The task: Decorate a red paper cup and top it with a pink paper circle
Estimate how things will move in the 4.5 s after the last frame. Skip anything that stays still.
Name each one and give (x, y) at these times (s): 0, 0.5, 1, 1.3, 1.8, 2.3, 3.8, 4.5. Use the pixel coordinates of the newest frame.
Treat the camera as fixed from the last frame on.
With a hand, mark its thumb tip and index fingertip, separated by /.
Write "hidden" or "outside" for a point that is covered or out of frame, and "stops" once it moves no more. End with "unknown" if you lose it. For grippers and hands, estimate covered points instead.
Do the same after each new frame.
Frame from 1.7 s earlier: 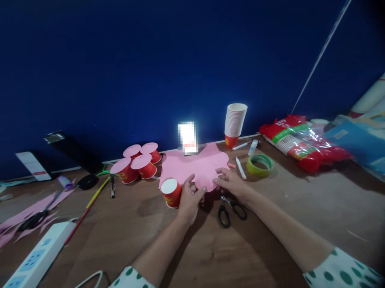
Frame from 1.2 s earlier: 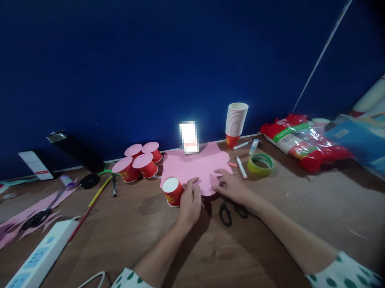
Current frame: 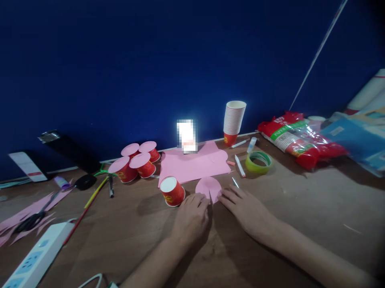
white glue stick: (251, 145) (251, 145) (253, 140) (254, 137) (205, 211) (216, 220) (221, 203) (240, 171)
clear glue stick cap: hidden hidden hidden hidden (200, 207) (206, 206) (202, 197) hidden
left hand: (206, 207)/(210, 203) (206, 208)/(212, 204) (208, 208)/(212, 203) (209, 208)/(212, 198) (197, 208)/(197, 188) (206, 207)/(216, 205) (199, 194)/(199, 189) (205, 199)/(205, 195)
right hand: (234, 205)/(218, 198) (241, 185)/(230, 178) unknown

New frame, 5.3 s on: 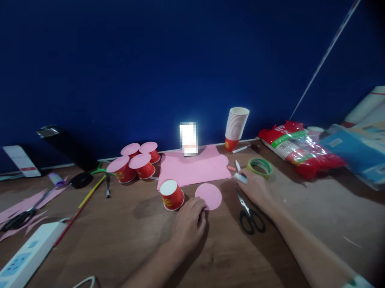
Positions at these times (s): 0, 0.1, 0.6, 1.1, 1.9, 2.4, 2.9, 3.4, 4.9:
white glue stick: (240, 178) (240, 178) (235, 178) (223, 193) (219, 194) (216, 196) stops
left hand: (202, 213)/(209, 209) (203, 212)/(209, 209) (205, 213)/(210, 210) (203, 213)/(211, 208) (205, 217)/(211, 211) (206, 217)/(210, 212) (200, 211)/(207, 199) (204, 209)/(212, 194) (203, 206)/(212, 197)
right hand: (237, 178)/(238, 176) (237, 178)/(238, 176) (236, 178)/(235, 177) (218, 196)/(221, 190) (218, 195)/(216, 188) (215, 198)/(212, 191) (215, 201)/(212, 199) stops

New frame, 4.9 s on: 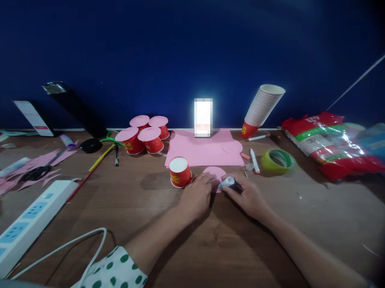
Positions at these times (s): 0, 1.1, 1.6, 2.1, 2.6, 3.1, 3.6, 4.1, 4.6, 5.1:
white glue stick: (227, 183) (230, 180) (227, 181) (227, 180) (226, 182) (227, 178) (226, 179) (245, 168) (260, 164) (261, 169)
left hand: (210, 189)/(221, 181) (211, 188)/(220, 182) (211, 187)/(220, 181) (210, 189)/(220, 181) (211, 188)/(220, 182) (209, 189)/(217, 175) (209, 188)/(217, 175) (208, 189)/(216, 176) (205, 189)/(215, 176) (203, 188)/(210, 173)
right hand: (225, 187)/(221, 183) (227, 182)/(225, 175) (226, 184)/(223, 184) (226, 181)/(224, 177) (225, 183)/(222, 181) (226, 179)/(224, 178) (225, 181)/(222, 177) (240, 171)/(242, 167) (259, 163)/(260, 165) (239, 174)/(236, 175)

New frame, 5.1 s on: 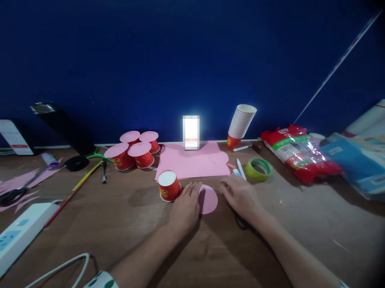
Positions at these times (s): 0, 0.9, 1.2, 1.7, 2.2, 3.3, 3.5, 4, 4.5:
pink paper circle: (206, 198) (211, 196) (214, 194) (212, 191) (213, 189) (211, 188) stops
left hand: (193, 200)/(199, 184) (201, 195)/(201, 182) (206, 194)/(201, 182) (208, 195)/(204, 190) (207, 196)/(203, 190) (204, 190)/(201, 188) stops
right hand: (225, 184)/(223, 184) (215, 193)/(213, 187) (216, 193)/(210, 192) (213, 192)/(212, 195) (212, 195)/(208, 192) (209, 193)/(205, 191) (209, 194)/(206, 191) (208, 195)/(204, 192) (205, 199)/(203, 187)

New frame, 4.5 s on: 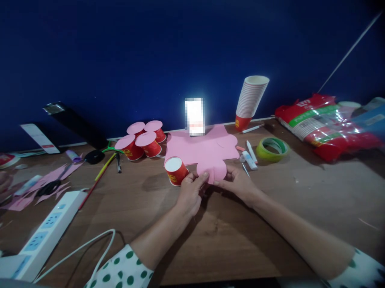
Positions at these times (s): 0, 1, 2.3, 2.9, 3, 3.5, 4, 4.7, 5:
right hand: (213, 182)/(210, 171) (216, 172)/(216, 180) (217, 175)/(218, 173) (216, 175)/(215, 173) (216, 175)/(215, 173) (214, 176)/(215, 175) (212, 177)/(220, 163) (213, 181)/(219, 160) (211, 186)/(215, 162)

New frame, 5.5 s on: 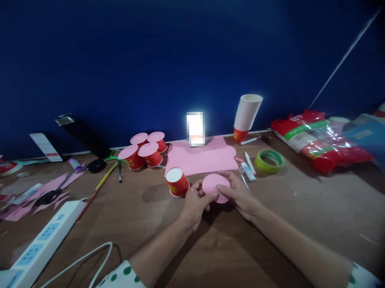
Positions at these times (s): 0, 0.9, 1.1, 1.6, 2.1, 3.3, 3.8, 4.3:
left hand: (220, 192)/(210, 180) (224, 199)/(216, 182) (223, 197)/(219, 193) (221, 193)/(219, 192) (221, 193)/(218, 196) unknown
right hand: (216, 185)/(218, 173) (221, 179)/(224, 168) (219, 181)/(222, 169) (216, 187)/(218, 171) (219, 181)/(221, 168) (224, 181)/(223, 168) (231, 174)/(233, 160) (245, 171)/(247, 169)

